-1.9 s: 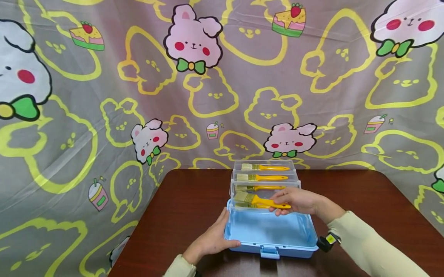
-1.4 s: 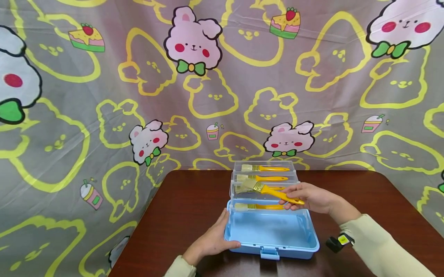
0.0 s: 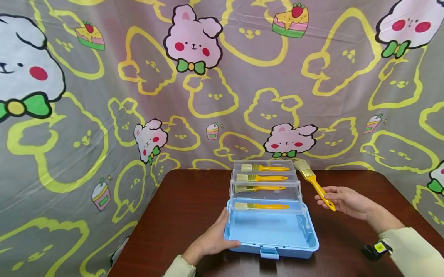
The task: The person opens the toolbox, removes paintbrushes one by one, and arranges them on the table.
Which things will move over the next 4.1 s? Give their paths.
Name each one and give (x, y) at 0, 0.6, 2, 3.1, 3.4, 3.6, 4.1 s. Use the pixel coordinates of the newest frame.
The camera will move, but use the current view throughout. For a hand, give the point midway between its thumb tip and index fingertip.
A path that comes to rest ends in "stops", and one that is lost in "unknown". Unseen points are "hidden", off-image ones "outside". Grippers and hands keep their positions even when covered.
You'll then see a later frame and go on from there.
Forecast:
wide yellow-handled paintbrush: (314, 183) (320, 194) (321, 206) (319, 209) stops
right hand: (322, 194) (325, 204) (327, 216) (326, 220) (326, 219) (327, 218) (318, 207)

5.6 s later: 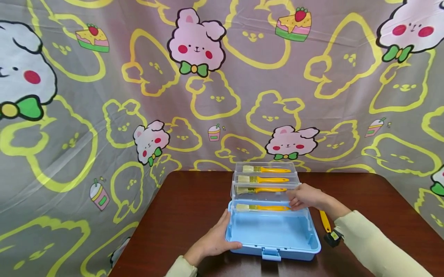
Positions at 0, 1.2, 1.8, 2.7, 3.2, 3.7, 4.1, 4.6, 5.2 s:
right hand: (287, 198) (284, 196) (282, 194) (281, 200) (279, 201) (278, 196) (278, 196) (272, 201) (266, 205)

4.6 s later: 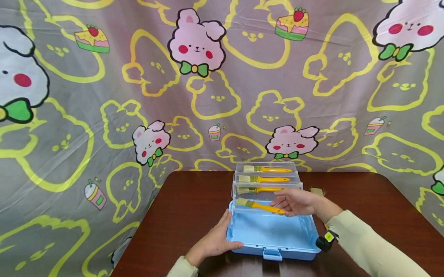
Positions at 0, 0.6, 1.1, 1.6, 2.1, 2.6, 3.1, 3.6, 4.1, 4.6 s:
narrow yellow-handled paintbrush: (260, 206) (257, 208) (258, 208) (266, 198) (288, 185) (313, 189) (337, 198) (339, 201) (341, 207) (342, 210)
right hand: (273, 200) (267, 204) (261, 211) (268, 206) (291, 198) (317, 198) (338, 206) (343, 212) (344, 215) (345, 217)

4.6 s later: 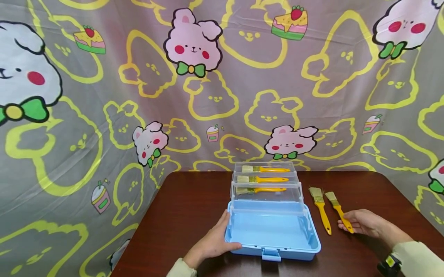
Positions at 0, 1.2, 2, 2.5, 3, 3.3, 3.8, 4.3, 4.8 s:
right hand: (345, 218) (348, 221) (326, 204) (302, 195) (287, 196) (279, 200) (275, 202) (272, 202) (271, 201)

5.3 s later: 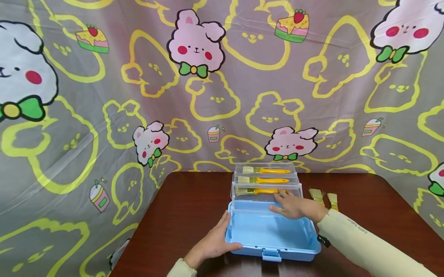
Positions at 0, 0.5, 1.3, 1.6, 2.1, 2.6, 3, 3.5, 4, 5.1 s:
wide yellow-handled paintbrush: (262, 191) (261, 194) (262, 195) (261, 195) (262, 195) (262, 195) (262, 194) (261, 194) (262, 196) (281, 195)
right hand: (272, 203) (272, 207) (279, 200) (283, 191) (291, 190) (289, 189) (282, 186) (273, 184) (269, 195) (291, 200)

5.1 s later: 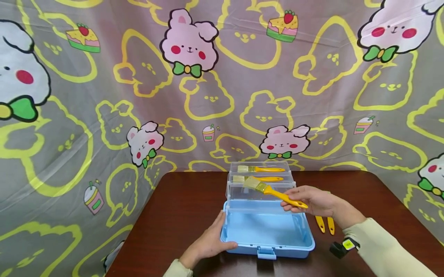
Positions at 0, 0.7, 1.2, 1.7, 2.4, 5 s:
wide yellow-handled paintbrush: (275, 193) (307, 184) (338, 189) (353, 200) (355, 213) (341, 208)
right hand: (284, 198) (318, 193) (346, 197) (360, 209) (362, 223) (347, 220)

